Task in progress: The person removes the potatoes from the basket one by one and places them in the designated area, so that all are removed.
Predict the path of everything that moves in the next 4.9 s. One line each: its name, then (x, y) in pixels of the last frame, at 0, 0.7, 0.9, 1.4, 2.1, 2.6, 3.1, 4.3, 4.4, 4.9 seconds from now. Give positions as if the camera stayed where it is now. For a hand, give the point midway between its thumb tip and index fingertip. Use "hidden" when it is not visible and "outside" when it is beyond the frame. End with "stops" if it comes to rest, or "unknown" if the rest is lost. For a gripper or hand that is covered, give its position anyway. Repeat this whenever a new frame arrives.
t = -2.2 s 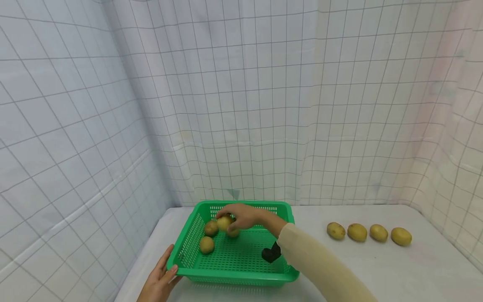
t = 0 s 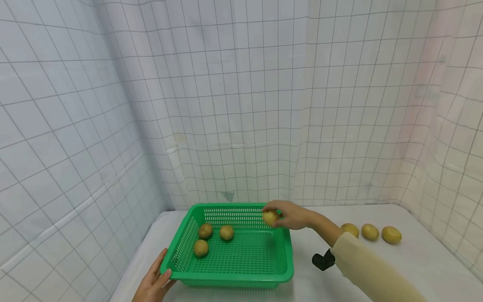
yellow potato: (270, 218) (291, 219) (297, 220) (308, 224) (324, 234) (332, 243) (336, 246) (333, 249) stops
right hand: (259, 219) (280, 218) (285, 220) (297, 225) (311, 235) (320, 244) (323, 246) (323, 242) (322, 241) (318, 235)

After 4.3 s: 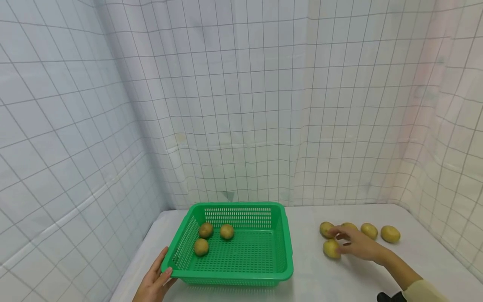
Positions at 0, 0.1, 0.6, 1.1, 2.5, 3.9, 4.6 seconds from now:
right hand: (322, 241) (322, 240) (318, 234) (311, 228) (282, 217) (248, 216) (231, 217)

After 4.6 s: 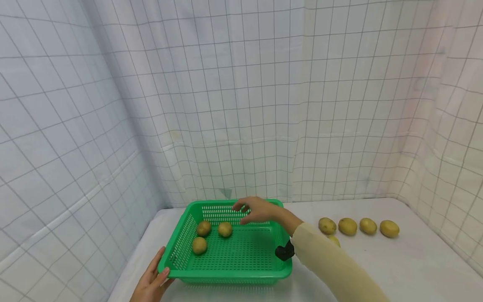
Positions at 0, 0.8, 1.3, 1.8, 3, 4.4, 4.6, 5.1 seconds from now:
yellow potato: (225, 229) (225, 229) (225, 229) (225, 233) (221, 221) (246, 217) (248, 215) (258, 217)
right hand: (228, 215) (216, 221) (214, 228) (214, 235) (208, 225) (233, 219) (236, 219) (245, 219)

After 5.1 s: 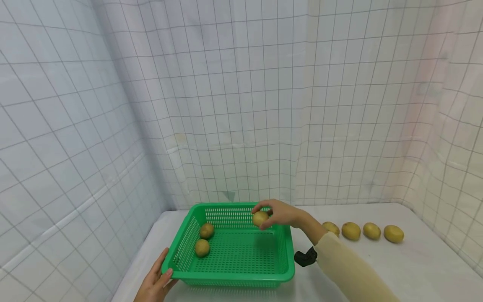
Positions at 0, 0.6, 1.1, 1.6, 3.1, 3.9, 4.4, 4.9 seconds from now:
yellow potato: (260, 219) (274, 219) (287, 219) (303, 221) (360, 244) (358, 250) stops
right hand: (248, 221) (262, 221) (274, 221) (289, 221) (346, 243) (345, 246) (344, 232) (333, 224)

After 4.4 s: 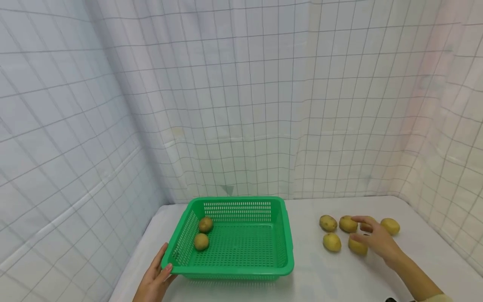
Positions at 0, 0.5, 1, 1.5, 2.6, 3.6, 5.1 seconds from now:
right hand: (342, 227) (331, 218) (314, 214) (291, 210) (244, 212) (211, 216) (198, 242)

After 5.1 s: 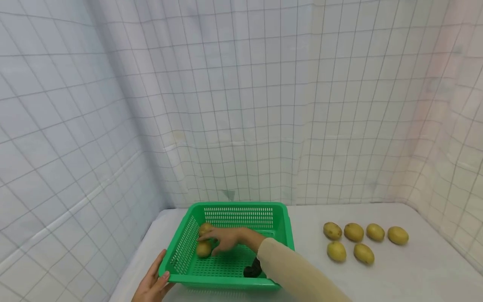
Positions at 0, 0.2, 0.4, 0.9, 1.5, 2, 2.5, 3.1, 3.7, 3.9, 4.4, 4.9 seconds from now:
yellow potato: (203, 249) (204, 249) (208, 251) (209, 247) (206, 241) (219, 230) (235, 229) (256, 225) (268, 225) (269, 224) (281, 225) (307, 225)
right hand: (198, 248) (199, 248) (200, 249) (200, 250) (194, 246) (208, 234) (223, 232) (244, 226) (256, 226) (258, 225) (269, 226) (295, 224)

